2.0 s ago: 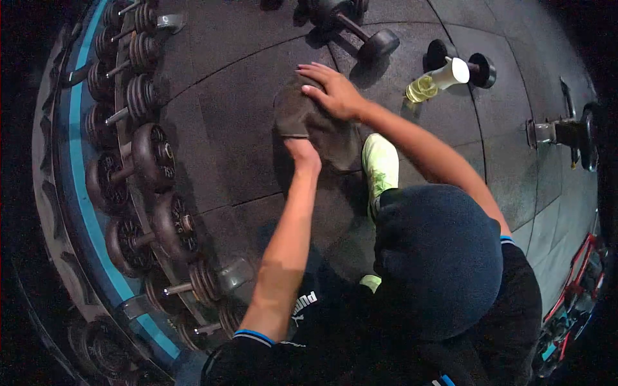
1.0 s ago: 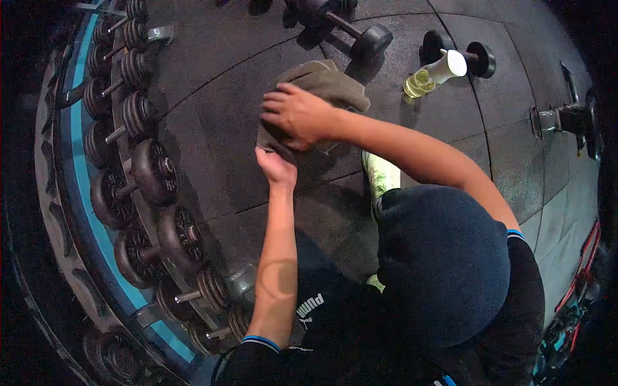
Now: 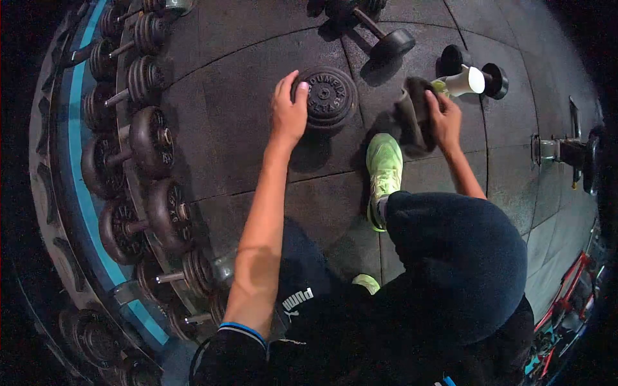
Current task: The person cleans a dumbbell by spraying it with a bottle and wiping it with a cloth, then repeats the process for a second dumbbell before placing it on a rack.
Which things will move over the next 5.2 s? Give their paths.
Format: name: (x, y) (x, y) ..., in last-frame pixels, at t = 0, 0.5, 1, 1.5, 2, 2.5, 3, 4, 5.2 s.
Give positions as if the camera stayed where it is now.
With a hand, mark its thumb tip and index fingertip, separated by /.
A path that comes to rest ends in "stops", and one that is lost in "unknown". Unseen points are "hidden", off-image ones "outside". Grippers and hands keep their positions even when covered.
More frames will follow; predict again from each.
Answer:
dark olive cloth: (416, 116) (331, 85) (345, 93) (320, 85) (404, 122) (334, 71) (337, 74) (344, 76) (350, 72)
black stacked-plate dumbbell: (324, 100) (329, 109) (323, 102) (324, 107) (328, 99) (325, 99) (325, 97) (325, 99) (332, 82)
left hand: (303, 83)/(296, 73) (306, 92)/(299, 75) (306, 92)/(303, 73) (308, 103)/(296, 83) (306, 95)/(301, 75) (308, 92)/(303, 74) (313, 93)/(302, 73) (313, 94)/(303, 75) (353, 94)/(300, 59)
right hand: (428, 93)/(429, 95) (353, 117)/(332, 91) (362, 136)/(342, 114) (325, 115)/(312, 89) (423, 120)/(417, 103) (345, 88)/(343, 67) (342, 78)/(338, 68) (345, 75)/(338, 77) (317, 49)/(318, 53)

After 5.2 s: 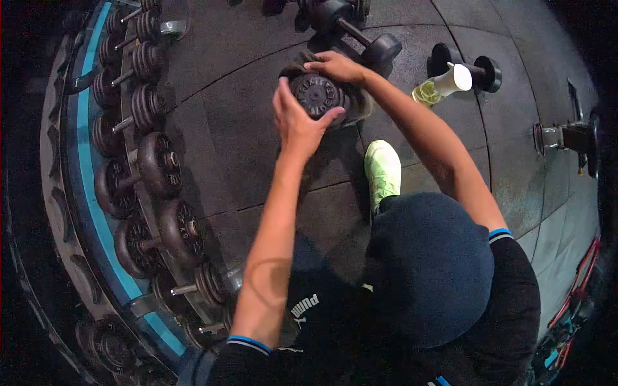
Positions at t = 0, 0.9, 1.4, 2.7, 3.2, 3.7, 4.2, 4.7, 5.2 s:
dark olive cloth: (338, 85) (347, 79) (333, 84) (348, 87) (352, 85) (354, 97) (353, 92) (359, 92) (394, 124)
black stacked-plate dumbbell: (317, 98) (323, 100) (318, 102) (321, 103) (323, 92) (320, 92) (316, 86) (325, 85) (329, 94)
left hand: (338, 108)/(285, 80) (348, 107)/(294, 81) (337, 124)/(295, 81) (317, 84)/(311, 71) (307, 81)/(294, 77) (308, 81)/(293, 74) (311, 76)/(291, 72) (322, 93)/(295, 84) (320, 99)/(295, 91)
right hand: (303, 66)/(306, 69) (350, 111)/(349, 89) (351, 106)/(345, 90) (333, 114)/(344, 80) (334, 115)/(344, 82) (331, 130)/(343, 95) (318, 129)/(338, 84) (335, 133)/(350, 98) (437, 150)/(435, 133)

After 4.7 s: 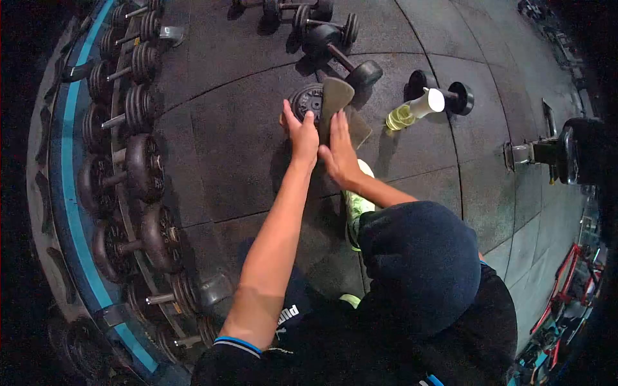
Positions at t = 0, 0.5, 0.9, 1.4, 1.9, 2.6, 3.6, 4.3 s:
dark olive cloth: (343, 111) (371, 142) (426, 191) stops
black stacked-plate dumbbell: (311, 104) (314, 113) (314, 116) (320, 116) (319, 102) (365, 144) (570, 269) (565, 60)
left hand: (309, 111)/(285, 100) (308, 116)/(283, 107) (256, 207)/(241, 195) (239, 253)/(221, 250) (240, 267)/(233, 261) (295, 360)/(289, 358) outside outside
right hand: (319, 147)/(335, 116) (410, 167)/(410, 150) (424, 168)/(428, 152) (310, 128)/(306, 113) (314, 115)/(309, 104) (354, 140)/(347, 132) (547, 264)/(544, 266) (559, 92)/(555, 97)

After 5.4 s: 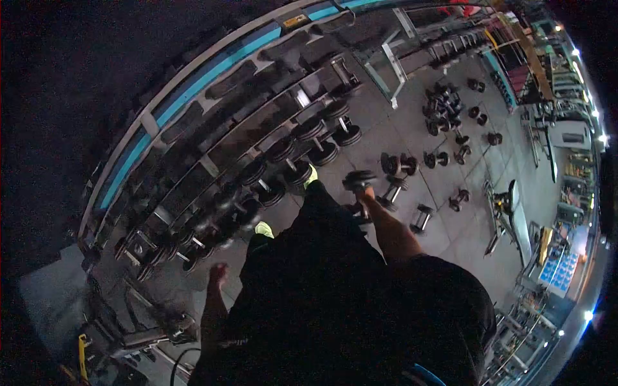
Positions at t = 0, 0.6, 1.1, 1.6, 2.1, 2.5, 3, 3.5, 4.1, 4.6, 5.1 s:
black stacked-plate dumbbell: (362, 193) (304, 91) (301, 89) (301, 93) (306, 97) stops
left hand: (224, 261)/(224, 262) (272, 291)/(273, 291) (293, 302)/(293, 304) (267, 271)/(266, 272) (240, 227)/(240, 228) (227, 190)/(227, 189) (209, 255)/(204, 254) (234, 318)/(231, 306) (245, 356)/(237, 347) (271, 340)/(263, 333) (281, 337)/(270, 331)
right hand: (352, 193)/(356, 195) (294, 94)/(300, 99) (291, 88)/(294, 95) (291, 97)/(294, 94) (378, 164)/(380, 159) (360, 276)/(361, 280) (301, 318)/(303, 318) (252, 365)/(251, 363) (247, 363)/(243, 365) (262, 365)/(258, 367) (266, 372)/(264, 375)

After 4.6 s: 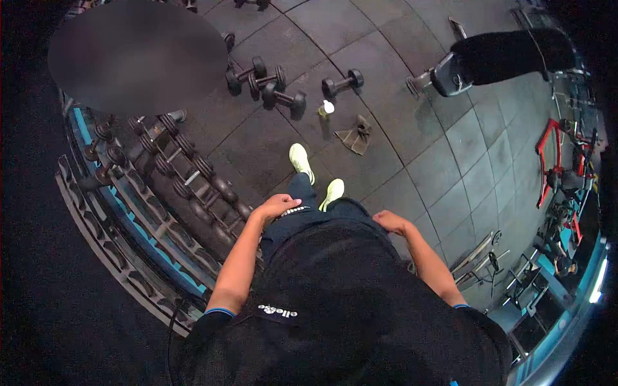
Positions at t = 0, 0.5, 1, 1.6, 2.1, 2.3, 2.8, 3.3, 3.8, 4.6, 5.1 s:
black wide-plate dumbbell: (267, 81) (267, 81) (267, 81) (267, 81) (267, 81) (267, 81) (266, 81) (269, 82) (270, 87) (284, 154) (302, 167)
left hand: (301, 201)/(293, 209) (301, 186)/(292, 199) (335, 189)/(326, 199) (302, 194)/(284, 195) (257, 158)/(245, 164) (256, 113)/(256, 120) (250, 108)/(248, 109) (245, 109)/(242, 111) (258, 114)/(257, 116) (318, 202)/(319, 202) (319, 210)/(317, 211)
right hand: (370, 222)/(374, 228) (377, 223)/(383, 228) (404, 232)/(404, 235) (371, 208)/(374, 213) (300, 115)/(305, 117) (283, 90)/(288, 92) (265, 81)/(267, 79) (265, 85)/(266, 85) (268, 94)/(269, 91) (280, 165)/(276, 153) (299, 172)/(295, 162)

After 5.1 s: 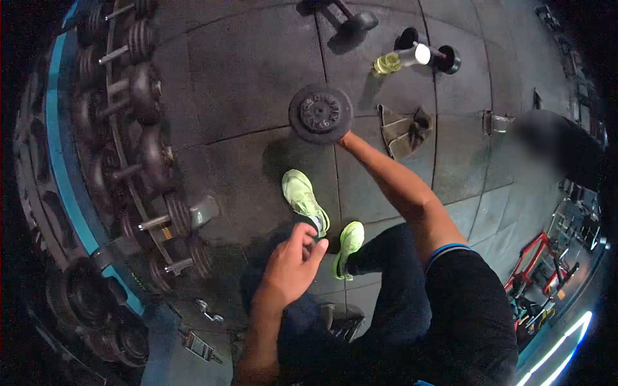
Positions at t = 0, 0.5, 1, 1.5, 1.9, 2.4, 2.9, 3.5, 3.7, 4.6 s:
black wide-plate dumbbell: (322, 116) (332, 134) (339, 132) stops
yellow spray bottle with white top: (402, 60) (402, 60) (402, 60) (402, 60) (405, 62) (413, 73) (398, 154) (377, 172) (378, 172) (379, 163)
left hand: (324, 244)/(312, 240) (332, 254)/(316, 238) (344, 261)/(329, 244) (351, 257)/(336, 239) (401, 249)/(392, 217) (368, 241)/(364, 220) (368, 246)/(366, 222) (375, 257)/(379, 235) (376, 259)/(380, 238) (375, 264)/(381, 243)
right hand: (301, 127)/(303, 103) (309, 135)/(308, 114) (313, 131)/(312, 113) (355, 124)/(358, 114) (405, 66)/(427, 58) (422, 67)/(434, 64) (406, 140)/(406, 130) (368, 162)/(371, 153) (370, 165)/(373, 153) (372, 155)/(377, 145)

